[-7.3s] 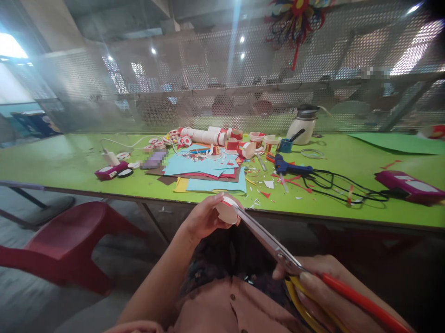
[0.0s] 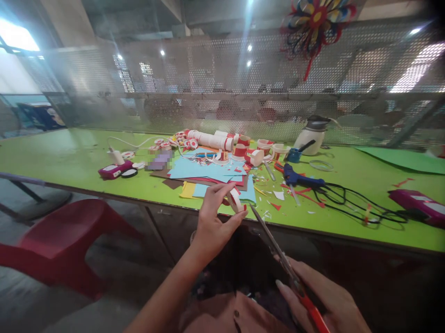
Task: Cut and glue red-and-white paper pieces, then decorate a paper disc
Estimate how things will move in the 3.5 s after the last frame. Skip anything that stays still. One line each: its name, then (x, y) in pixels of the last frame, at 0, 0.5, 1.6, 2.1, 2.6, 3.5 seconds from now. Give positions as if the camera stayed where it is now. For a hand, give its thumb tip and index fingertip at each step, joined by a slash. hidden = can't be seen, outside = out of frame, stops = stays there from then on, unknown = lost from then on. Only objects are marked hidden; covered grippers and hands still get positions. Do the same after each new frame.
red-and-white paper disc: (234, 200) (238, 204) (242, 208) (242, 209) stops
left hand: (243, 212)/(237, 185) (243, 216)/(241, 189) (246, 221)/(244, 192) (247, 223)/(244, 193) (247, 223)/(243, 193) (249, 225)/(243, 196)
right hand: (285, 287)/(272, 263) (290, 293)/(274, 261) (289, 312)/(282, 260) (290, 309)/(287, 257) (305, 302)/(289, 257) (305, 302)/(288, 263)

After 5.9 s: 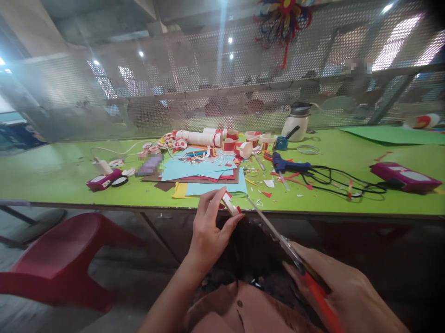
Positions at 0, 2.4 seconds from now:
red-and-white paper disc: (230, 204) (212, 174)
left hand: (238, 215)/(228, 188) (216, 175)/(217, 162)

